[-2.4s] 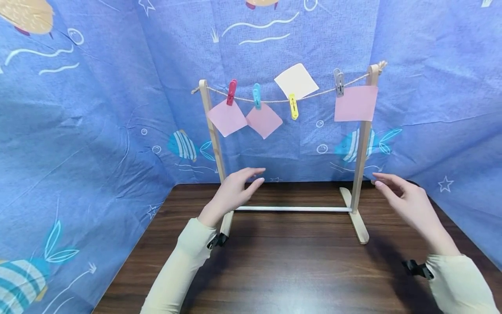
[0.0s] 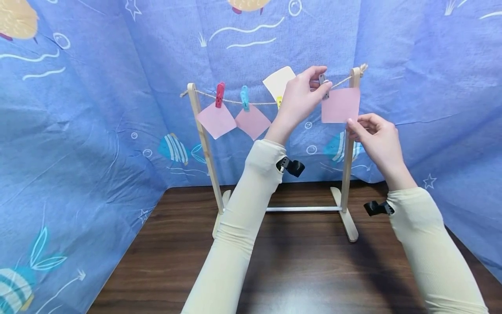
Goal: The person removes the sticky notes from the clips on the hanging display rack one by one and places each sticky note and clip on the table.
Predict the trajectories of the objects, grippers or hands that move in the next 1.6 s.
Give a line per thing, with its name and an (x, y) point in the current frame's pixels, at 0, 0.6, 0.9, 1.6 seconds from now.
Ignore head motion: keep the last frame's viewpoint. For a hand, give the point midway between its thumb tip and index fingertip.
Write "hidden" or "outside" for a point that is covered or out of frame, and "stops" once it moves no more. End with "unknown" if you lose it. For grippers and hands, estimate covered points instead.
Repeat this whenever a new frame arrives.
left hand: (331, 74) (330, 73) (327, 68) (325, 57)

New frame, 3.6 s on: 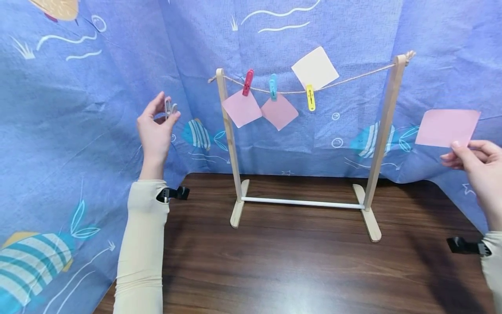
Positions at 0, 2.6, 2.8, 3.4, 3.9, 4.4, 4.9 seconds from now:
gray clothespin: (169, 108) (216, 193) (216, 194) (226, 192) (231, 193) stops
pink sticky note: (447, 128) hidden (383, 203) (380, 202) (382, 202) (381, 203) (382, 208)
left hand: (170, 99) (215, 195) (215, 196) (222, 197) (229, 198) (226, 200) (220, 193)

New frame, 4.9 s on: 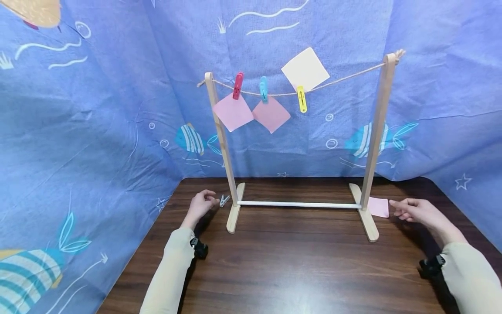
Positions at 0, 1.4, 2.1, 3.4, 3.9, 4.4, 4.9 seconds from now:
pink sticky note: (306, 71) (306, 71) (306, 71) (302, 87) (314, 98) (312, 101) (309, 109)
left hand: (215, 198) (214, 131) (268, 115) (304, 102) (305, 98) (305, 94) (303, 90)
right hand: (396, 207) (354, 110) (331, 81) (320, 89) (322, 96) (324, 99) (325, 106)

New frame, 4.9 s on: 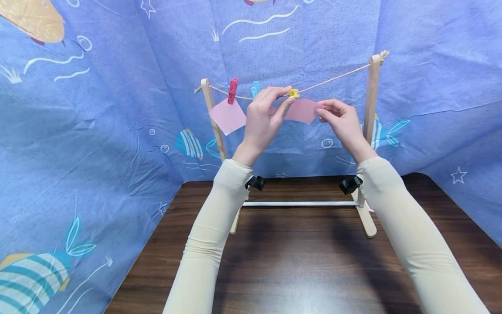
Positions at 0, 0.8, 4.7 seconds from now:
yellow clothespin: (293, 93) (265, 90) (207, 200)
pink sticky note: (303, 111) (318, 123) (418, 190)
left hand: (294, 92) (259, 89) (204, 204)
right hand: (316, 106) (334, 117) (434, 197)

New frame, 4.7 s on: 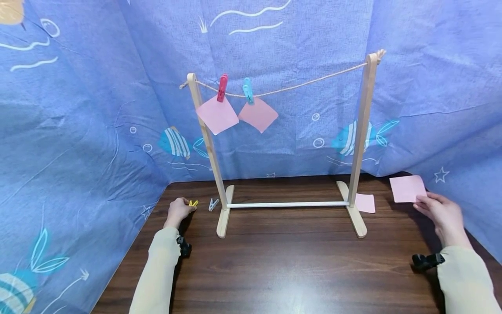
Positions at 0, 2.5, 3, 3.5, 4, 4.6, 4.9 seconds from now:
pink sticky note: (408, 188) hidden hidden (406, 204) stops
left hand: (191, 208) (191, 207) (187, 209) (182, 201) (192, 185) (204, 169) (213, 160)

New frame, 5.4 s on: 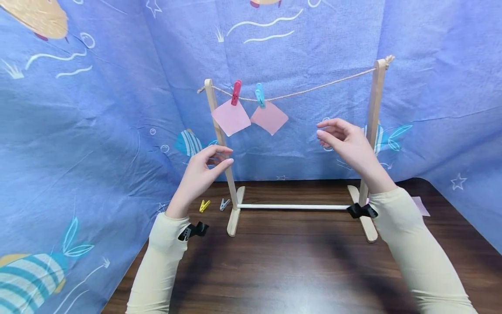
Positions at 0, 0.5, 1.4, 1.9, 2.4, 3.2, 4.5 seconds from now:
light blue clothespin: (260, 95) (260, 95) (263, 97) (265, 96) (265, 99) (268, 93) (197, 96)
pink sticky note: (270, 118) (270, 118) (274, 120) (274, 118) (275, 117) (278, 124) (334, 126)
left hand: (232, 156) (246, 141) (262, 91) (269, 88) (268, 92) (268, 87) (196, 89)
right hand: (318, 129) (287, 120) (292, 116) (293, 117) (292, 118) (296, 119) (355, 123)

